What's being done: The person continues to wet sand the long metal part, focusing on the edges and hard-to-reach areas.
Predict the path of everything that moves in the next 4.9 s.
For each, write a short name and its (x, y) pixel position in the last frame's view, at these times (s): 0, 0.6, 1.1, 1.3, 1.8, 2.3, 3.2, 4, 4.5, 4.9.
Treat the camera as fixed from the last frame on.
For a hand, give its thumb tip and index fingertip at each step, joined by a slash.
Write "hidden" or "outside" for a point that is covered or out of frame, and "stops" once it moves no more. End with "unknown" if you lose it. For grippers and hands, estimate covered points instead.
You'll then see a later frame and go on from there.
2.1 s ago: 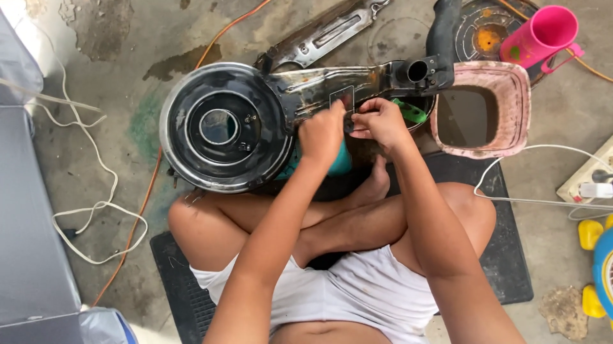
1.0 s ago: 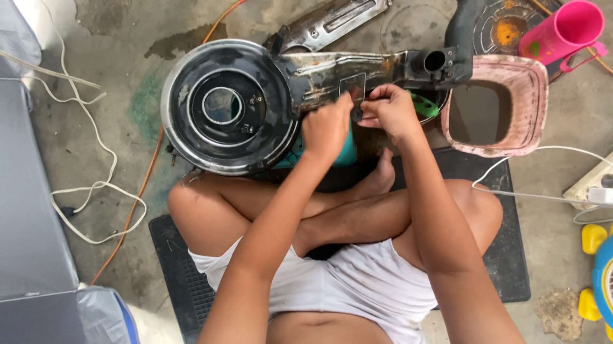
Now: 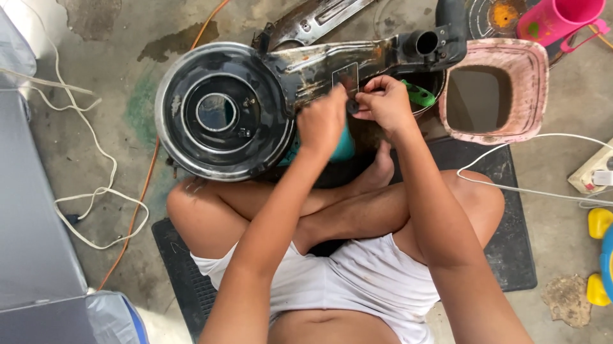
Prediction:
right hand: (358, 94)/(366, 88) (356, 95)/(364, 89) (355, 94)/(362, 88) (356, 94)/(363, 89) (358, 92)/(365, 87) (359, 84)/(365, 84) (372, 69)/(369, 78) (373, 70)/(371, 78) (367, 73)/(367, 79) (366, 75)/(365, 82)

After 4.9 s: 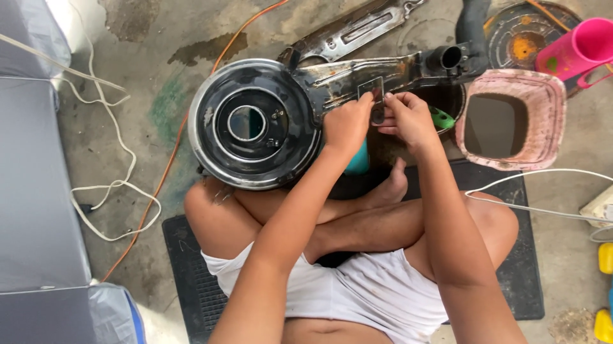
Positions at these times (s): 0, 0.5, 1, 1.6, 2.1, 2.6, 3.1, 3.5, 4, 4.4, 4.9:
folded reddish-brown sandpaper: (374, 94) (368, 97) (372, 92) (368, 66) (378, 70) (380, 66) (381, 65) (381, 63) (377, 60) (377, 61) (371, 63)
small black rubber grommet: (377, 117) (379, 117) (376, 117) hidden hidden hidden hidden hidden hidden hidden (359, 136)
left hand: (372, 106)/(369, 103) (365, 105)/(359, 108) (371, 103)/(367, 102) (366, 79)/(364, 72) (364, 81)/(370, 66) (367, 82)/(372, 65) (368, 78)/(372, 63) (367, 78)/(371, 62) (366, 73)/(367, 63) stops
right hand: (389, 93)/(387, 99) (393, 89)/(392, 100) (383, 108)/(387, 102) (375, 106)/(365, 118) (372, 109)/(376, 119) (375, 115)/(379, 115) (377, 116)/(382, 115) (375, 114)/(383, 115) (380, 100)/(382, 116) (376, 109)/(384, 122) (355, 143)/(358, 136)

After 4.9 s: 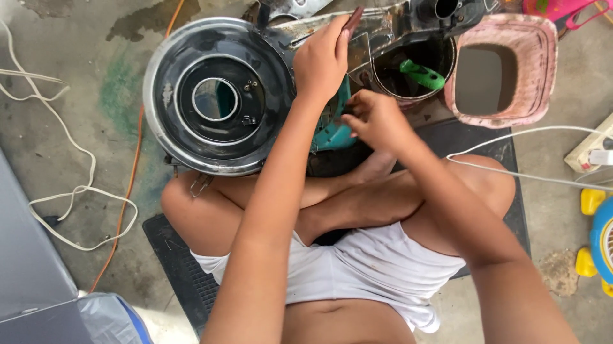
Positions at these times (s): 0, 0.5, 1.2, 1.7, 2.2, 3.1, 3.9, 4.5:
folded reddish-brown sandpaper: (351, 22) (311, 56) (324, 52) (361, 64) (360, 63) (454, 59) (492, 65) (510, 69)
small black rubber grommet: (347, 110) (327, 99) (315, 99) hidden hidden hidden hidden hidden
left hand: (345, 33)/(348, 19) (311, 59)/(305, 36) (324, 62)/(314, 36) (358, 75)/(351, 45) (359, 75)/(352, 48) (448, 76)/(451, 47) (402, 69)/(410, 30) (334, 84)/(331, 46)
right hand: (343, 118)/(345, 110) (323, 109)/(323, 93) (319, 114)/(317, 113) (480, 62)/(475, 69) (467, 74)/(463, 64) (497, 45)/(488, 45) (490, 78)/(501, 78) (502, 74)/(510, 57)

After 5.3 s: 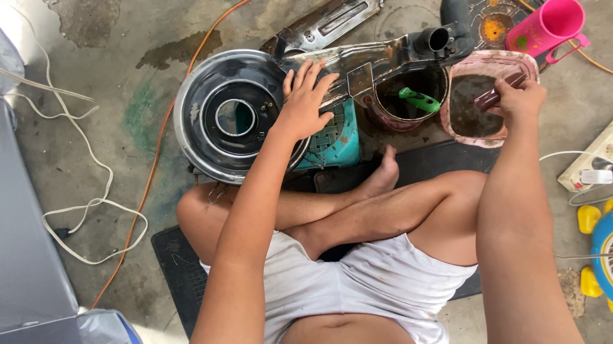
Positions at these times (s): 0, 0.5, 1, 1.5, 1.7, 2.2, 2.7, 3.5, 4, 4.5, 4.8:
folded reddish-brown sandpaper: (499, 92) (510, 81) (374, 104) (370, 102) (371, 99) (368, 92) (371, 94) (370, 94) (403, 81) (394, 79) (373, 88)
right hand: (493, 82)/(501, 85) (502, 83)/(514, 64) (394, 100)/(374, 90) (358, 130)/(359, 101) (340, 135)/(356, 97) (350, 118)/(354, 98) (357, 117)/(358, 103) (361, 112)/(361, 104) (409, 76)/(399, 80) (400, 76)/(391, 82) (367, 111)/(368, 91)

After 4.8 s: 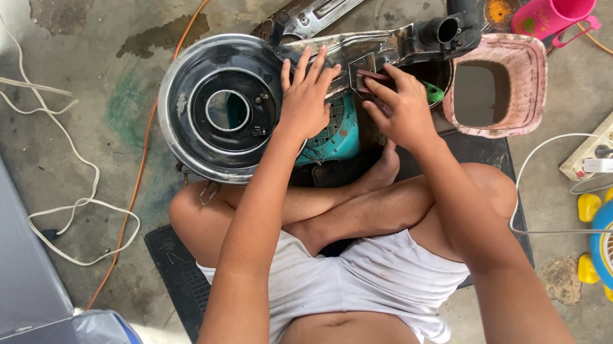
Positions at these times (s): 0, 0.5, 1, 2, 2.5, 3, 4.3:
left hand: (324, 103)/(338, 71) (325, 101)/(340, 70) (340, 92)/(339, 70) stops
right hand: (367, 102)/(369, 80) (380, 94)/(373, 85) (380, 96)/(374, 87) (379, 98)/(371, 88) (386, 97)/(378, 88) (378, 92)/(373, 80) (362, 128)/(367, 75)

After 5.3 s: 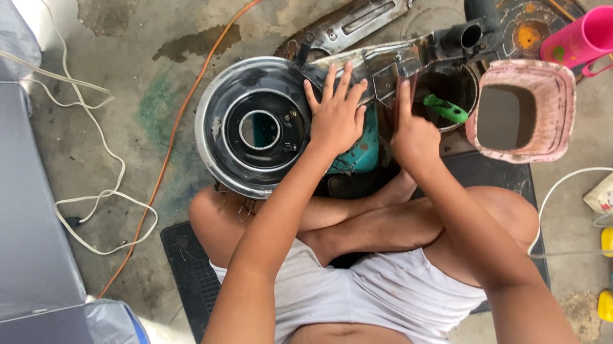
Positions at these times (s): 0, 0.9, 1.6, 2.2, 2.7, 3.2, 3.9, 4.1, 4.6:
folded reddish-brown sandpaper: (404, 99) (395, 107) (418, 97) (398, 108) (397, 105) (391, 102) (395, 106) stops
right hand: (402, 138)/(402, 86) (397, 135)/(400, 86) (411, 109)/(407, 100) (373, 140)/(395, 95) stops

